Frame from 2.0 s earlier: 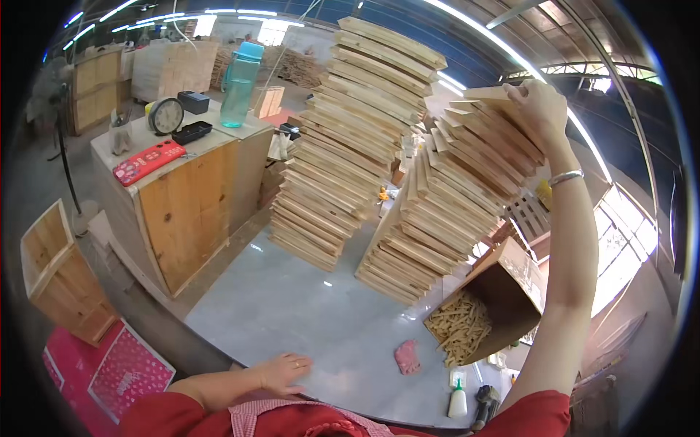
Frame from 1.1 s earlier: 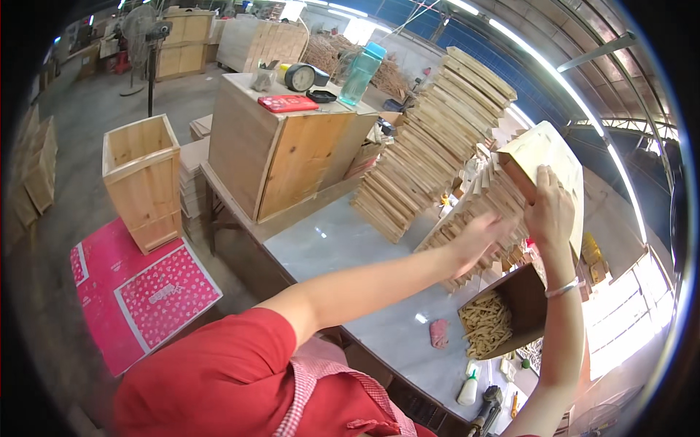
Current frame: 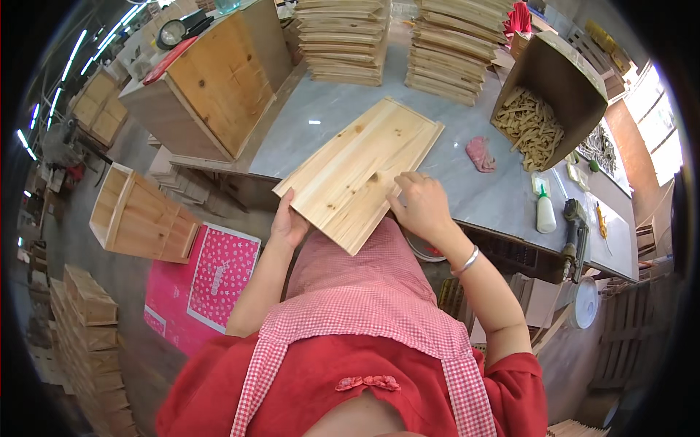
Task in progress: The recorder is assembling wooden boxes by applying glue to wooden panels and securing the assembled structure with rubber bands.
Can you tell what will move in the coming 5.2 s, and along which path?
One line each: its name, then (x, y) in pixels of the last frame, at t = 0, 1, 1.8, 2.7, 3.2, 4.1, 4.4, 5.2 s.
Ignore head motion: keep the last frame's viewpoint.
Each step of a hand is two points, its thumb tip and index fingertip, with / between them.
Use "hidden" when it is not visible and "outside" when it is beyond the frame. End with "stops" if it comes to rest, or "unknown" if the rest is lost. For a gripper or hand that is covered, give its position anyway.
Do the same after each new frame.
knotty tapered wooden panel: (361, 169) (318, 141) (359, 148) hidden hidden (409, 177) (404, 186) (401, 181)
knotty tapered wooden panel: hidden (393, 170) (393, 170) (344, 120) (391, 143) (376, 150) (372, 152) (369, 152)
pink rag: (480, 154) (480, 154) (480, 154) (518, 193) stops
left hand: (294, 190)/(306, 185) (252, 215)/(248, 203) (313, 202)/(330, 185) (299, 164)/(296, 151) (334, 165)/(338, 172) (331, 214)/(321, 204) (329, 212)/(321, 203) (337, 210)/(330, 205)
right hand: (394, 197)/(401, 184) (365, 96)/(381, 85) (472, 195)/(480, 186) (516, 199)/(529, 192) (479, 165)/(489, 154) (416, 116)/(425, 115) stops

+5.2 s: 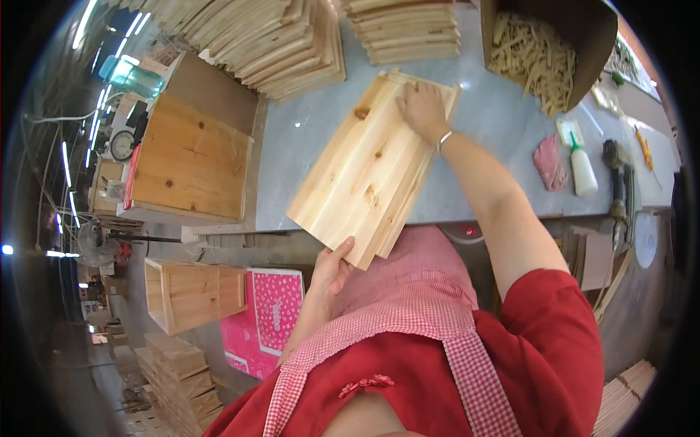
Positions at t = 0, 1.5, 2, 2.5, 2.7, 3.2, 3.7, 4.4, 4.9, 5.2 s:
cross-braced tapered wooden panel: hidden hidden hidden hidden hidden (242, 154) (330, 202) (251, 206) (312, 204) (314, 201)
right hand: (400, 100)/(409, 92) (400, 116)/(402, 102) (403, 117)/(406, 103) (400, 115)/(404, 101) (398, 114)/(401, 99) (403, 96)/(406, 96) (406, 88)/(409, 74) (301, 52)/(314, 63) (415, 104)/(418, 105) (414, 133)/(419, 122)

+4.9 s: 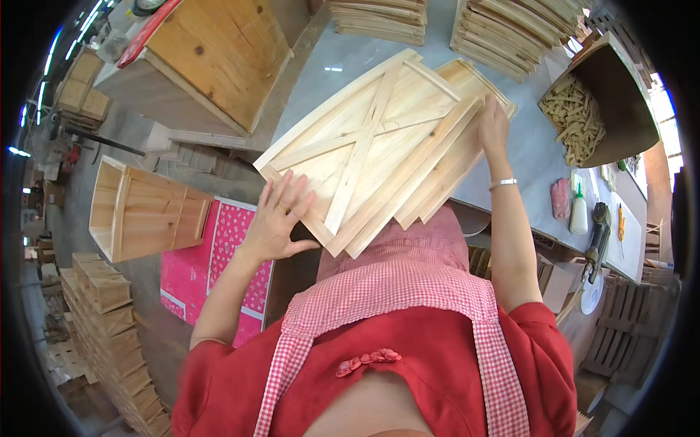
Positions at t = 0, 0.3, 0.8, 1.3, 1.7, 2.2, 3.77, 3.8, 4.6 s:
cross-braced tapered wooden panel: (361, 142) (359, 140) (371, 176) (402, 181) (403, 180) (428, 160) stops
cross-braced tapered wooden panel: (405, 186) (405, 186) (345, 94) (372, 135) (357, 143) (367, 131) (388, 132) stops
white glue bottle with green nozzle: (579, 213) (579, 213) (579, 213) (579, 213) (579, 213) (579, 213) (579, 213) (579, 213) (579, 142)
left hand: (307, 228)/(317, 195) (314, 207)/(330, 189) (268, 149)/(266, 128) (311, 177)/(316, 171) (290, 206)/(289, 198) (308, 186)/(311, 178) (246, 183)/(244, 177) (242, 178)/(238, 172) (438, 109)/(433, 88)
right hand: (490, 97)/(483, 98) (478, 120)/(480, 112) (485, 123)/(486, 116) (473, 90)/(479, 83) (432, 94)/(445, 81) (451, 86)/(464, 85) (554, 160)/(561, 158) (569, 174)/(576, 174) (583, 150)/(585, 151)

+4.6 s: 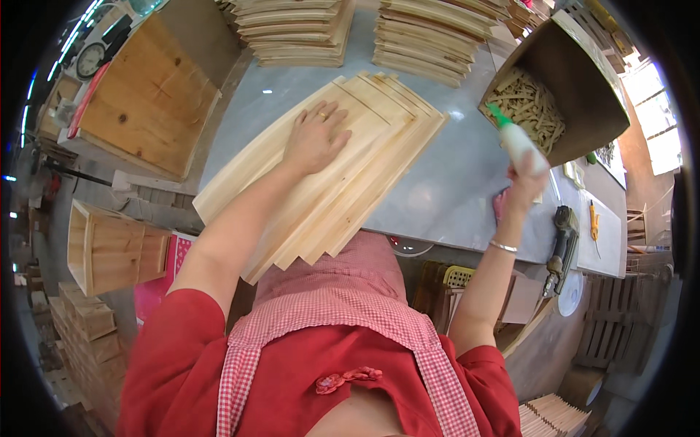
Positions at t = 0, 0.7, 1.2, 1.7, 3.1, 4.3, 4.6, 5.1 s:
white glue bottle with green nozzle: (520, 144) (429, 89) (450, 101) (426, 92) (419, 102) (440, 155) (435, 155) (378, 215)
left hand: (347, 135)/(342, 113) (346, 138)/(342, 117) (344, 137)/(340, 115) (348, 138)/(342, 115) (346, 135)/(338, 113) (307, 145)/(305, 121) (302, 153)/(300, 129) (304, 152)/(299, 126)
right hand: (527, 152)/(531, 152) (428, 89)/(446, 82) (450, 98)/(466, 98) (427, 88)/(445, 85) (423, 96)/(435, 103) (453, 155)/(454, 159) (444, 154)/(449, 159) (390, 211)/(400, 205)

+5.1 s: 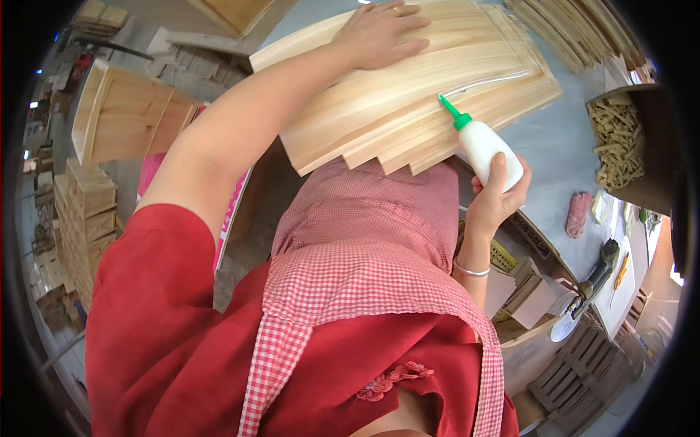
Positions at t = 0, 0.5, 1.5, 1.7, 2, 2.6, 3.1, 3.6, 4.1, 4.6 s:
white glue bottle with green nozzle: (486, 151) (370, 197) (562, 125) (561, 125) (535, 141) (408, 201) (425, 194) (570, 138) (555, 144) (457, 201)
right hand: (503, 153)/(507, 152) (379, 199)/(401, 178) (574, 132)/(567, 138) (571, 131)/(567, 138) (547, 146)/(547, 150) (419, 204)/(439, 189) (435, 200)/(454, 183) (581, 144)/(575, 149) (566, 147)/(563, 155) (466, 204)/(478, 199)

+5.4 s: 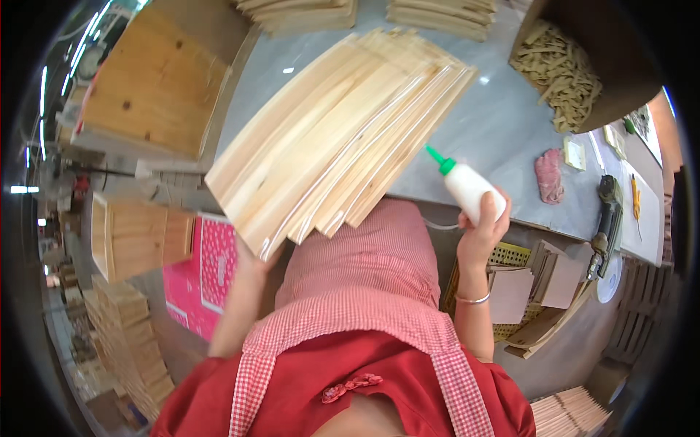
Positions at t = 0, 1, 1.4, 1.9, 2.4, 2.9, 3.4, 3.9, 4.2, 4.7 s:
knotty tapered wooden panel: (399, 158) (404, 139) (395, 151) (376, 164) (394, 156) (415, 145) (394, 162) stops
knotty tapered wooden panel: (374, 158) (370, 147) (363, 153) (360, 153) (369, 151) (382, 136) (391, 144) stops
cross-braced tapered wooden panel: (345, 162) (346, 142) (336, 153) (319, 164) (336, 161) (358, 147) (351, 157) (389, 106) (342, 119) hidden
cross-braced tapered wooden panel: (297, 137) (300, 134) (293, 139) (276, 151) (285, 149) (304, 135) (304, 137) (266, 96) (228, 124) (245, 106)
white glue bottle with green nozzle: (470, 189) (514, 90) (482, 142) (412, 230) (446, 224) (582, 189) (584, 232) stops
left hand: (245, 210)/(267, 199) (271, 219)/(299, 201) (268, 204)/(304, 187) (272, 197)/(310, 181) (282, 199)/(315, 184) (290, 204)/(312, 193) (226, 193)/(243, 176) (192, 239)/(207, 194) (182, 262)/(191, 219) (198, 244)/(212, 201)
right hand: (491, 193)/(488, 188) (519, 91)/(530, 101) (493, 140)/(502, 140) (433, 223)/(450, 207) (467, 224)/(472, 209) (581, 195)/(594, 202) (515, 162)/(527, 152) (288, 173)/(282, 145) (329, 149)/(333, 135) unknown

